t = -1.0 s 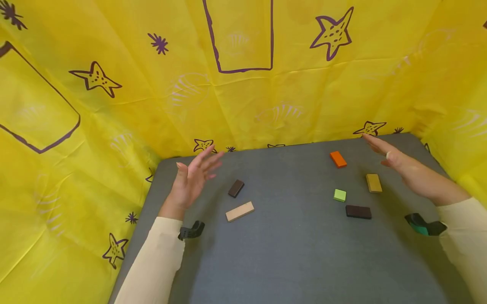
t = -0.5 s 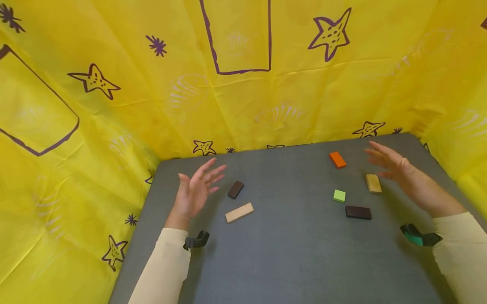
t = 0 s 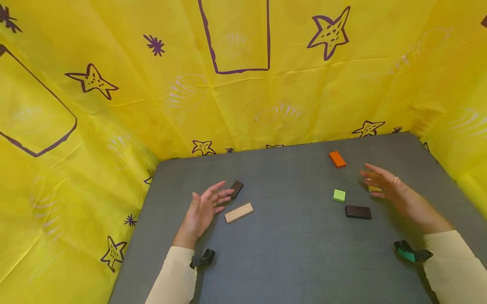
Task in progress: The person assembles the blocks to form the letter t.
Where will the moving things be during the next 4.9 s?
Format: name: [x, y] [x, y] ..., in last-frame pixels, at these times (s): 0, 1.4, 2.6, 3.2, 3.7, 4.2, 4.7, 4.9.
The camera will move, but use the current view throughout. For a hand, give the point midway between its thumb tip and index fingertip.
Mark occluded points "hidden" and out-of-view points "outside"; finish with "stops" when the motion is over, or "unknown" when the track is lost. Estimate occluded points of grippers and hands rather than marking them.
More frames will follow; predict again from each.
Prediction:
long light wooden block: [239, 212] [248, 219] [246, 209] [258, 203] [277, 198] [288, 198] stops
long dark brown block: [358, 212] [358, 210] [356, 201] [343, 194] [316, 186] [302, 174] [298, 178] [296, 179]
left hand: [208, 187] [245, 220] [244, 211] [255, 205] [275, 199] [287, 198] stops
right hand: [380, 172] [355, 210] [356, 204] [342, 198] [314, 189] [299, 176] [295, 179] [293, 179]

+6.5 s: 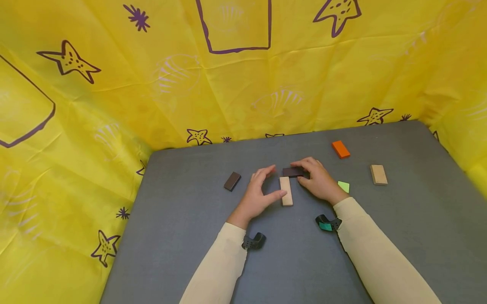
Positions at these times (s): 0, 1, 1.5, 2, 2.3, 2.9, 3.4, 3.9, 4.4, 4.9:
short dark brown block: [232, 181] [232, 181] [232, 181] [232, 181] [230, 179] [227, 178] [227, 176] [237, 175] [256, 176] [263, 175]
left hand: [278, 179] [223, 159] [212, 162] [218, 166] [230, 173] [226, 176] [227, 175] [238, 174] [256, 176] [263, 174]

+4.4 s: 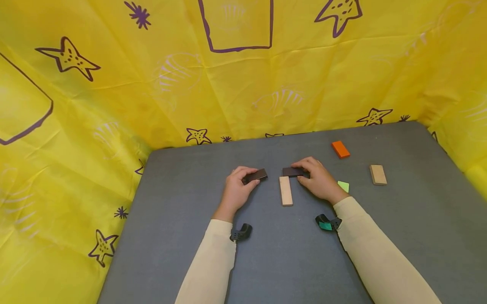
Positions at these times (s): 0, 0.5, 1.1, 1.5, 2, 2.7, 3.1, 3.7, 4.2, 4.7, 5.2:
short dark brown block: [256, 176] [263, 174] [273, 173] [273, 173] [273, 173] [273, 173] [273, 173] [275, 175] [275, 175] hidden hidden
left hand: [256, 175] [263, 173] [273, 173] [272, 173] [272, 173] [273, 173] [273, 173] [283, 177] stops

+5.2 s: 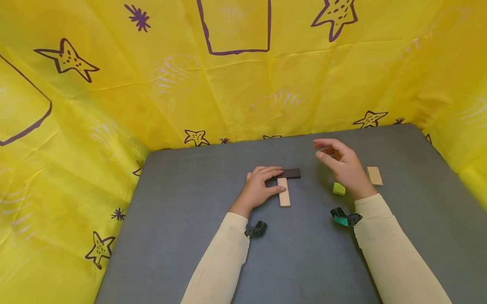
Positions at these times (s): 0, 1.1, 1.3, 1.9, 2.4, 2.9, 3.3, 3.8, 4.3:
short light wooden block: [375, 176] [375, 176] [375, 176] [375, 176] [374, 176] [373, 175] [373, 172] [375, 168] [369, 167]
right hand: [314, 147] [377, 149] [383, 152] [380, 161] [375, 173] [370, 174] [372, 172] [374, 168] [369, 166]

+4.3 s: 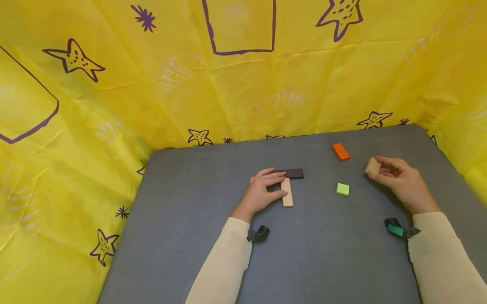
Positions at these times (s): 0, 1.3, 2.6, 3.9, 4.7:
short light wooden block: [373, 167] [327, 160] [288, 159] [282, 161] [281, 162]
right hand: [373, 167] [326, 160] [288, 157] [282, 158] [281, 161]

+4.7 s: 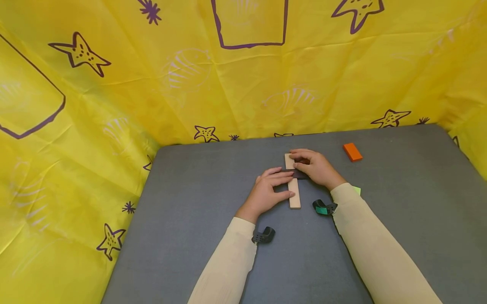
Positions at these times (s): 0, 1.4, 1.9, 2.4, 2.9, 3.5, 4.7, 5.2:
right hand: [290, 160] [292, 157] [297, 148] [311, 137] [327, 133] [349, 143] [353, 187] [351, 191]

